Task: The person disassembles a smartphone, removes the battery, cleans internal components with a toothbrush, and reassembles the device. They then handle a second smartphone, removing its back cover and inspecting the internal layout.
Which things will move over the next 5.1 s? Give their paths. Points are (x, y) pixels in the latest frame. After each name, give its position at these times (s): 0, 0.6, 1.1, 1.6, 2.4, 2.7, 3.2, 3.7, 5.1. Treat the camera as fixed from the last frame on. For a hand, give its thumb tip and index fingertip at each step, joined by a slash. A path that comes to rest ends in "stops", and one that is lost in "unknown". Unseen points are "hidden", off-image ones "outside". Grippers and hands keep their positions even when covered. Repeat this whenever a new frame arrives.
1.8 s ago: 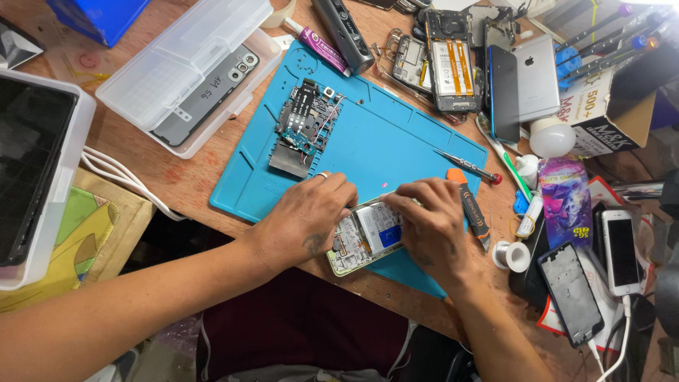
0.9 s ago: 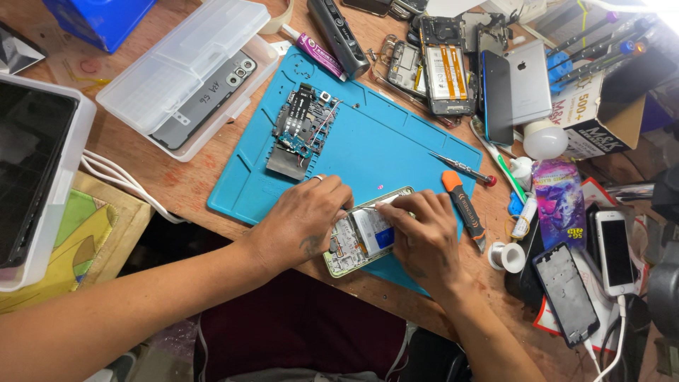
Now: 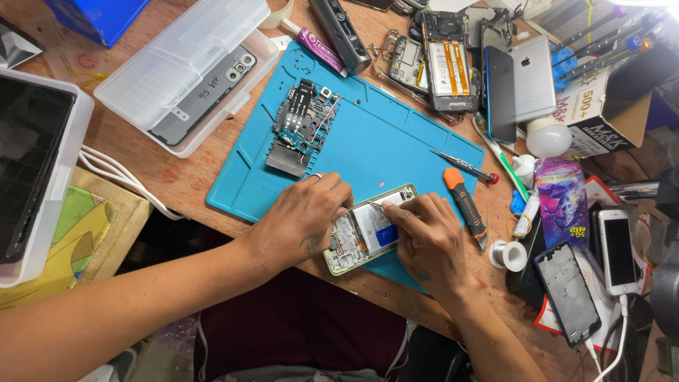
metal tweezers: (379, 206) (381, 203) (370, 207) (379, 204) (393, 198) (364, 207) (374, 203) (379, 199) (387, 196)
right hand: (401, 221)/(388, 207) (398, 217)/(389, 203) (392, 220)/(380, 208) (400, 216)/(387, 205) (410, 211)/(399, 198) (388, 221)/(375, 209) (394, 214)/(382, 203) (399, 213)/(387, 200) (408, 206)/(397, 195)

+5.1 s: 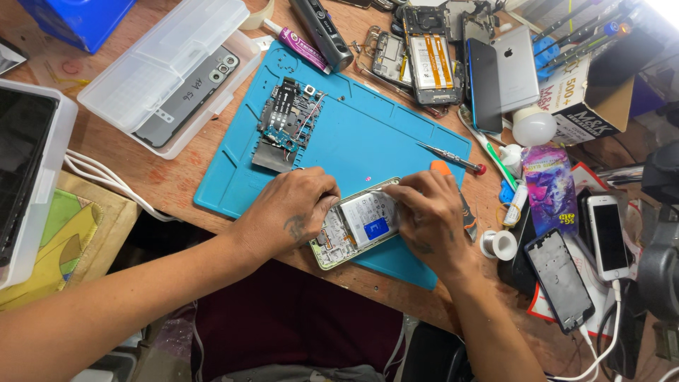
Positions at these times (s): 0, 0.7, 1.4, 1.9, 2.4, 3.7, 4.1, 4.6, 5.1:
green and white toothbrush: (488, 149) (488, 149) (488, 149) (488, 149) (488, 149) (388, 193) (387, 191) (432, 172) (397, 185)
metal tweezers: (379, 191) (471, 189) (458, 199) (450, 204) (452, 243) stops
left hand: (338, 200)/(332, 202) (369, 187)/(364, 188) (412, 238)/(403, 230) (364, 277)/(340, 200) (335, 273)/(324, 204) (336, 275)/(322, 193) stops
right hand: (398, 198)/(386, 188) (455, 186)/(447, 175) (406, 237)/(403, 244) (432, 207)/(438, 197) (493, 171)/(501, 159) (401, 191)/(413, 191) (401, 188)/(416, 187) (439, 168)/(448, 170) (412, 181)/(421, 179)

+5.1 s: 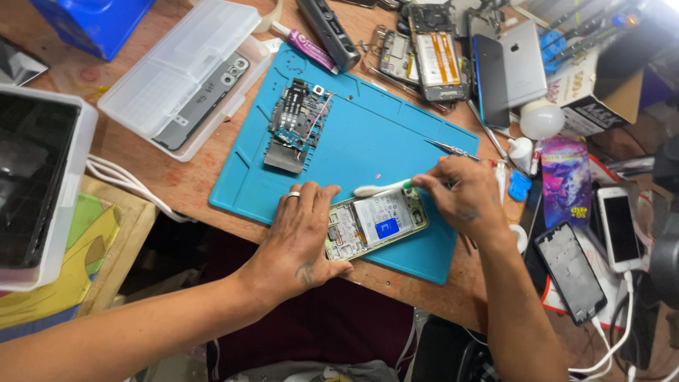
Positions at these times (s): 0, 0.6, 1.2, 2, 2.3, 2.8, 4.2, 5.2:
green and white toothbrush: (405, 185) (423, 186) (397, 190) (373, 193) (406, 186) (402, 189) (415, 172) (451, 141)
left hand: (348, 274)/(334, 191) (347, 275)/(334, 194) (348, 278)/(333, 189) (345, 266)/(327, 183) (346, 268)/(327, 184) (346, 268)/(324, 182) (336, 198)/(321, 207) (342, 261)/(330, 207)
right hand: (421, 180)/(429, 179) (435, 180)/(441, 181) (406, 184)/(416, 184) (383, 192)/(400, 192) (415, 181)/(431, 179) (409, 184)/(424, 183) (426, 170)/(436, 169) (466, 159)/(481, 161)

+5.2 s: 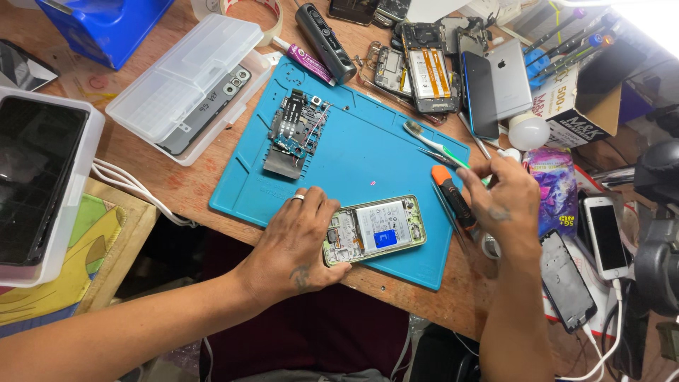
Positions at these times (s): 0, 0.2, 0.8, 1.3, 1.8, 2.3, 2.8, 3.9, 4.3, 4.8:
opened green-framed smartphone: (373, 230) (375, 232) (379, 233) (377, 234) (372, 234) (357, 234) (353, 235) (380, 217) stops
metal tweezers: (448, 215) (449, 210) (441, 201) (385, 208) (366, 208) (350, 207) (339, 208) (367, 211) hidden hidden
left hand: (340, 268)/(329, 216) (341, 267)/(333, 214) (338, 278)/(331, 201) (338, 277)/(328, 208) (338, 280)/(326, 211) (340, 273)/(322, 214) (337, 275)/(322, 217) (364, 270)/(326, 215) (367, 275)/(326, 217) (370, 273)/(327, 218)
right hand: (460, 171)/(475, 173) (444, 219)/(464, 213) (440, 209)/(450, 208) (397, 213)/(393, 207) (379, 214)/(374, 205) (369, 218)/(356, 204) (361, 220)/(343, 205) (377, 227)/(373, 213) (368, 228)/(361, 212) (363, 234)/(355, 209)

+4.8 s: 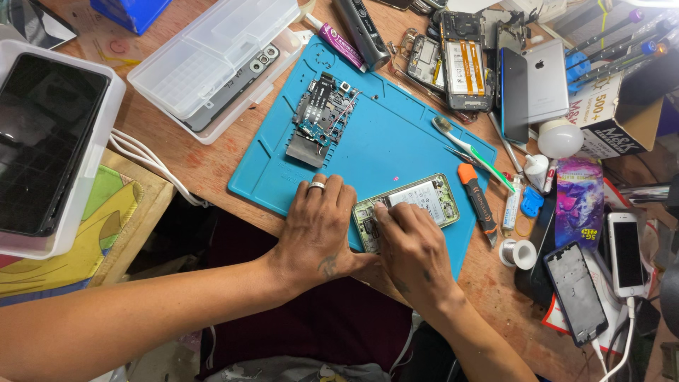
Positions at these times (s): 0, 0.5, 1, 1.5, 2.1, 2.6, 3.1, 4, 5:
opened green-framed smartphone: (406, 210) (406, 210) (407, 208) (406, 207) (394, 218) (384, 221) (380, 223) (391, 220) (410, 230)
metal tweezers: hidden hidden hidden hidden (384, 201) (403, 198) (395, 200) (393, 189) (424, 198)
left hand: (386, 269)/(345, 208) (369, 254)/(345, 210) (366, 255)/(347, 215) (367, 254)/(346, 214) (382, 270)/(347, 209) (380, 269)/(348, 209) (381, 267)/(349, 207) (378, 267)/(349, 209) (377, 260)/(382, 197)
right hand: (382, 228)/(376, 203) (379, 242)/(373, 205) (364, 246)/(370, 208) (341, 263)/(361, 213) (397, 213)/(387, 201) (392, 210)/(372, 196) (397, 213)/(373, 199) (411, 195)/(397, 182) (386, 202)/(397, 203)

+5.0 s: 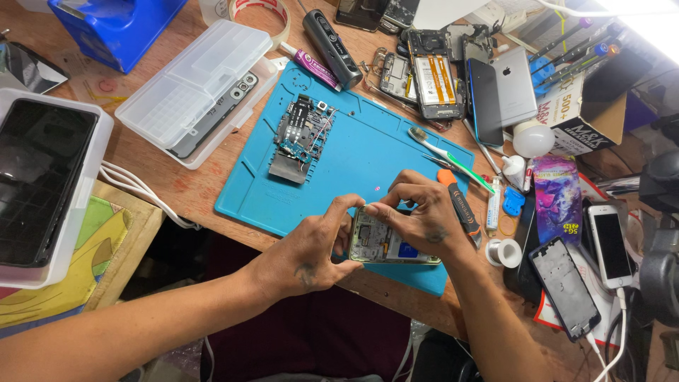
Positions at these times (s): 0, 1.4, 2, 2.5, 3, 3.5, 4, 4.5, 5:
opened green-framed smartphone: (393, 238) (394, 252) (396, 257) stops
metal tweezers: (403, 206) (389, 211) (393, 216) (422, 204) (402, 190) (399, 196) (411, 204) stops
left hand: (363, 270)/(362, 209) (362, 280)/(366, 216) (359, 280)/(366, 218) (359, 280)/(363, 214) (354, 290)/(349, 228) (376, 233)/(359, 228) (363, 223)/(359, 225) (357, 309)/(358, 222) (351, 296)/(357, 225)
right hand: (367, 213)/(378, 214) (361, 218)/(377, 224) (370, 223)/(378, 227) (396, 205)/(399, 205) (395, 199)/(400, 189) (387, 200)/(393, 190) (416, 183)/(423, 173) (448, 161)/(455, 156) (461, 160)/(467, 151)

